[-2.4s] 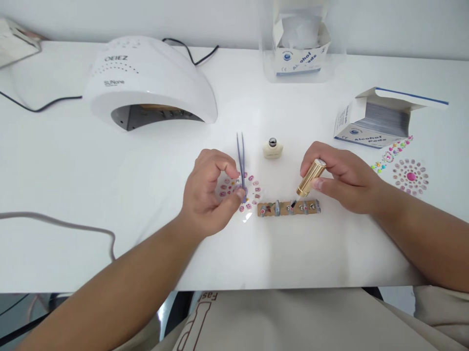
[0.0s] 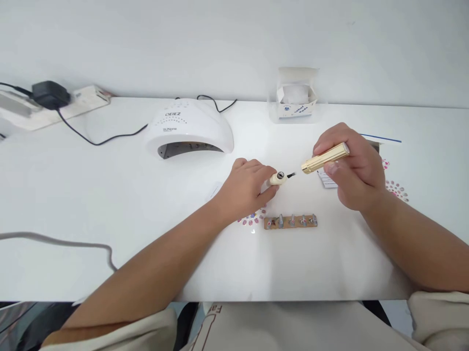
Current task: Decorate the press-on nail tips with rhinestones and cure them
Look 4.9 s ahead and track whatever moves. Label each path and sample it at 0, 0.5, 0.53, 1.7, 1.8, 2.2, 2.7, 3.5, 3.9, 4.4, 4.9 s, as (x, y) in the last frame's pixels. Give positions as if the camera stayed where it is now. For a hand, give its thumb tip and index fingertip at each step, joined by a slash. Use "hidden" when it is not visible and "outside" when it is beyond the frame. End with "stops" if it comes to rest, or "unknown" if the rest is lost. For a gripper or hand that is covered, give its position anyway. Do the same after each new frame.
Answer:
gold polish cap with brush: (325, 158) (315, 163) (314, 164) (312, 162) (314, 159) (336, 165) (319, 197) (316, 190) stops
right hand: (325, 162)/(316, 158) (315, 168)/(309, 166) (314, 169)/(308, 166) (310, 167)/(305, 166) (313, 163)/(309, 162) (335, 166)/(328, 166) (315, 199)/(320, 206) (311, 190)/(321, 198) (309, 190)/(319, 197) (309, 191)/(320, 199) (310, 193)/(319, 201)

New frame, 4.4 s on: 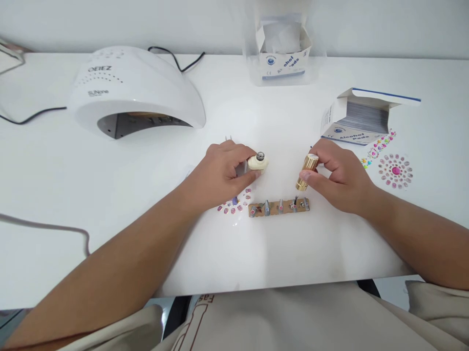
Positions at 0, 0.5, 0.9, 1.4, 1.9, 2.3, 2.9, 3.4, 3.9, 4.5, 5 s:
gold polish cap with brush: (306, 173) (307, 175) (308, 168) (307, 178) (303, 174) (303, 172) (379, 149) (336, 167) (302, 177) (321, 158) (333, 149)
cream gel polish bottle: (257, 162) (257, 162) (257, 162) (257, 162) (257, 163) (257, 163) (268, 183) (273, 186) (271, 181) stops
left hand: (256, 171)/(255, 171) (255, 171)/(256, 170) (255, 170)/(256, 170) (255, 171)/(256, 170) (256, 171)/(256, 171) (255, 171)/(256, 170) (265, 189)/(270, 181) (269, 192)/(272, 188) (266, 186)/(267, 185) (268, 186)/(270, 181) (269, 185)/(270, 181)
right hand: (299, 173)/(313, 181) (300, 175)/(312, 184) (301, 169)/(311, 179) (300, 175)/(311, 182) (298, 173)/(307, 180) (299, 171)/(307, 180) (379, 163)/(360, 152) (326, 174)/(331, 174) (293, 189)/(299, 184) (314, 164)/(318, 170) (329, 153)/(331, 157)

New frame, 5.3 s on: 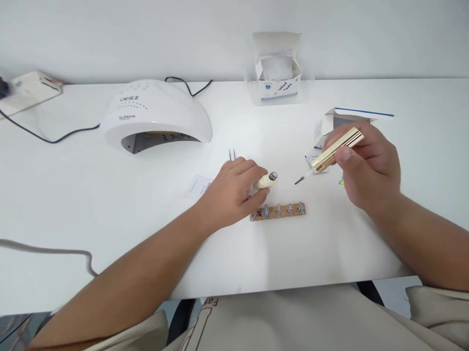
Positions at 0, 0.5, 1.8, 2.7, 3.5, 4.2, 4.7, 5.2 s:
gold polish cap with brush: (336, 150) (323, 185) (313, 170) (314, 166) (313, 175) (320, 170) (281, 158) (271, 164)
right hand: (337, 152)/(334, 160) (316, 186)/(324, 193) (309, 170)/(321, 179) (309, 164)/(319, 174) (310, 171)/(319, 179) (318, 169)/(324, 177) (277, 162)/(280, 161) (268, 172)/(275, 170)

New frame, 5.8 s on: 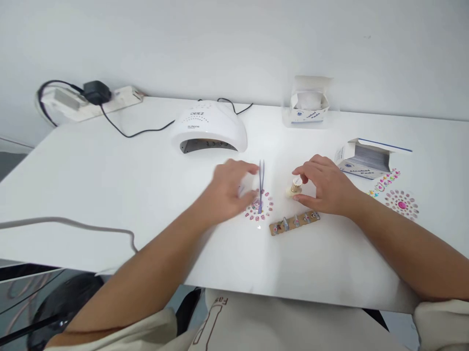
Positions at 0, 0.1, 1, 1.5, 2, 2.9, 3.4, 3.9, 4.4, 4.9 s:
wooden strip with grey nail tips: hidden hidden hidden hidden hidden hidden hidden hidden (205, 164) (198, 192)
left hand: (252, 190)/(254, 173) (218, 176)/(219, 166) (209, 150)/(207, 152) (207, 149)/(202, 151) (212, 144)/(206, 149) (209, 162)/(207, 151) (211, 145)/(211, 149) unknown
right hand: (295, 195)/(295, 178) (299, 193)/(296, 171) (294, 198)/(289, 185) (294, 197)/(289, 186) stops

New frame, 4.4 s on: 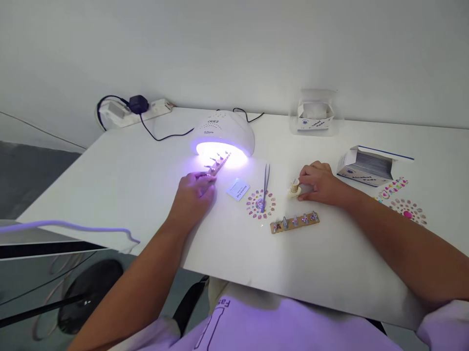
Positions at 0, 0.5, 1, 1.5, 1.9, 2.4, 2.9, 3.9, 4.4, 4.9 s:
gold polish cap with brush: (295, 185) (296, 184) (295, 185) (296, 183) (299, 178) (303, 172) stops
cream gel polish bottle: (293, 193) (294, 193) (294, 193) (295, 191) (298, 187) (300, 181) stops
wooden strip with rhinestone nail tips: (295, 222) (295, 222) (295, 222) (295, 222) (295, 222) (295, 222) (295, 222) (299, 225) (298, 214) (298, 206)
wooden strip with grey nail tips: (218, 165) (210, 190) (212, 198) (224, 220) (229, 217) (234, 214) (233, 216) (245, 244) (286, 244) (303, 226)
clear sheet of pink rhinestones: (261, 204) (261, 204) (261, 204) (265, 207) (271, 207) (275, 209) (276, 202) stops
left hand: (212, 188)/(215, 180) (202, 214)/(191, 212) (201, 218)/(198, 213) (205, 234)/(205, 225) (212, 229)/(212, 220) (216, 224)/(218, 214) (215, 223)/(218, 214) (223, 246)/(230, 238) (264, 248)/(268, 239) (283, 239)/(283, 219)
right hand: (297, 198)/(294, 189) (298, 197)/(295, 190) (297, 199)/(295, 191) (294, 197)/(298, 192) (297, 192)/(300, 188) (300, 186)/(303, 182) (302, 184)/(305, 180) (317, 222)/(316, 215) (317, 218)/(321, 215) (313, 210)/(320, 208)

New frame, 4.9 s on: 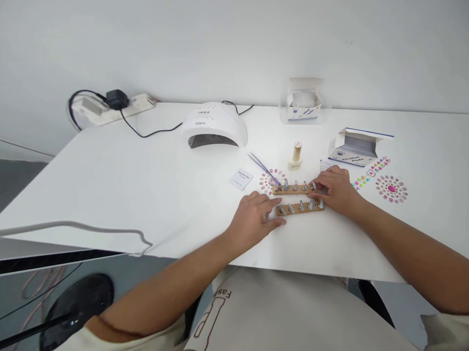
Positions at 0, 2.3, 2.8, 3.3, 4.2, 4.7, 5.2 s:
wooden strip with grey nail tips: hidden hidden hidden (218, 149) (212, 215) (303, 231) (302, 224)
left hand: (283, 221)/(281, 204) (218, 150)/(212, 145) unknown
right hand: (308, 193)/(314, 191) (321, 198)/(313, 184) (321, 198)/(314, 183) (321, 198)/(314, 183) (338, 194)/(322, 181) (346, 200)/(342, 200) (435, 153)/(430, 163)

